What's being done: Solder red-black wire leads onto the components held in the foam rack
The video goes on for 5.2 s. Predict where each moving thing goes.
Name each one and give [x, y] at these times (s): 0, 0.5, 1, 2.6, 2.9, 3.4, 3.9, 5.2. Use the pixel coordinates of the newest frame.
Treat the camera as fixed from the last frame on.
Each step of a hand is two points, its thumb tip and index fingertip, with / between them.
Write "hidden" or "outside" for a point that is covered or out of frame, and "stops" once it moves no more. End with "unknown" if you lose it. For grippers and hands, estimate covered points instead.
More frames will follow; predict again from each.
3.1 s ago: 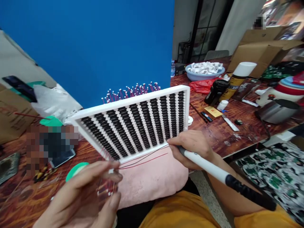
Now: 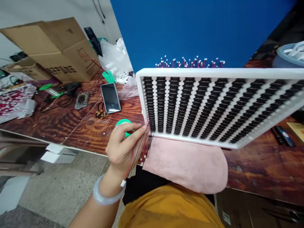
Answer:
soldering iron with grey and white handle: hidden hidden [176, 107] hidden hidden [178, 107] [179, 107] [184, 103]
red-black wire lead with white connector: [133, 155] [150, 144] [150, 143] [150, 142] [149, 143] [150, 142] [151, 142] [139, 140]
left hand: [145, 132]/[147, 129] [152, 127]/[151, 122] [153, 126]/[152, 121] [153, 123]/[152, 121] [153, 123]/[152, 121] [152, 124]/[152, 121] [153, 125]/[152, 122] [134, 133]/[133, 124]

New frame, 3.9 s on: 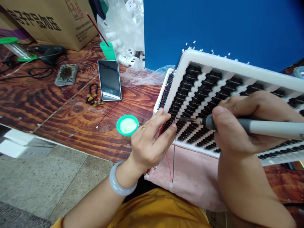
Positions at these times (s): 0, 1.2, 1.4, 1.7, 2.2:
soldering iron with grey and white handle: [246, 125] [275, 126] [275, 128] [277, 130] [278, 134]
red-black wire lead with white connector: [171, 156] [162, 156] [161, 156] [159, 156] [152, 150]
left hand: [173, 132]/[176, 129] [148, 141]/[160, 134] [149, 137]/[161, 130] [152, 136]/[161, 129] [157, 131]/[158, 129]
right hand: [217, 109]/[229, 124] [236, 111]/[252, 127] unknown

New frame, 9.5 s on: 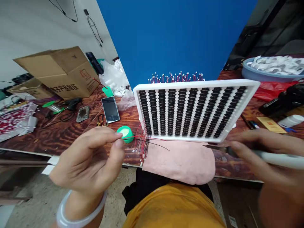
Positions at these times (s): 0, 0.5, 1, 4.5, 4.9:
soldering iron with grey and white handle: [260, 156] [208, 159] [209, 149] [177, 108] [166, 108]
red-black wire lead with white connector: [143, 141] [157, 141] [151, 150] [146, 142] [147, 139]
left hand: [122, 139]/[119, 135] [135, 141]/[133, 135] [162, 199]/[133, 123] [142, 128]/[144, 128] [143, 127]/[144, 131]
right hand: [223, 146]/[225, 143] [183, 150]/[183, 149] [181, 148]/[181, 151] [175, 104]/[181, 104] [159, 109]/[163, 109]

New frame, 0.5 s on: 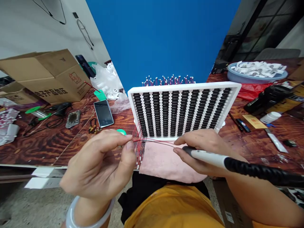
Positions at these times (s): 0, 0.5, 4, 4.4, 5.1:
soldering iron with grey and white handle: [202, 156] [201, 147] [171, 109] [161, 110] [157, 109]
red-black wire lead with white connector: [153, 142] [147, 151] [142, 145] [143, 141] [145, 139]
left hand: [132, 143]/[130, 136] [161, 197]/[130, 125] [138, 131]/[140, 131] [139, 130]/[139, 134] [141, 127]/[141, 133]
right hand: [178, 149]/[178, 148] [177, 148]/[177, 150] [169, 106]/[174, 105] [154, 112]/[158, 111] [150, 110]/[156, 111]

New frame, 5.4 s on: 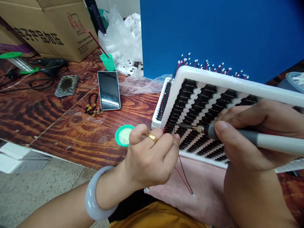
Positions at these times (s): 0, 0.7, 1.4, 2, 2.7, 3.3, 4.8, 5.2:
soldering iron with grey and white handle: [250, 137] [245, 137] [252, 138] [268, 138] [266, 143] [253, 142] hidden hidden
red-black wire lead with white connector: [181, 169] [180, 169] [180, 169] [174, 176] [149, 164] [149, 158] [148, 156] [148, 156]
left hand: [175, 141]/[171, 147] [176, 140]/[170, 147] [175, 140]/[172, 144] [162, 148]/[168, 144] [155, 146]/[153, 144] [158, 141]/[159, 141] [160, 140]/[161, 139] [159, 140]/[161, 138]
right hand: [214, 124]/[236, 138] [210, 126]/[228, 134] [219, 125]/[242, 142] [225, 123]/[251, 139] [224, 130]/[246, 138] [216, 129]/[241, 143] unknown

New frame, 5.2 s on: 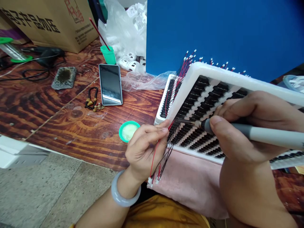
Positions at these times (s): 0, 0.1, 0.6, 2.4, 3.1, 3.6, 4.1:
soldering iron with grey and white handle: hidden [243, 131] [254, 131] hidden outside outside outside
small round black component: hidden hidden hidden hidden outside outside [221, 184]
left hand: [165, 136]/[169, 134] [165, 136]/[169, 134] [166, 136]/[170, 135] outside outside outside [199, 169]/[210, 170]

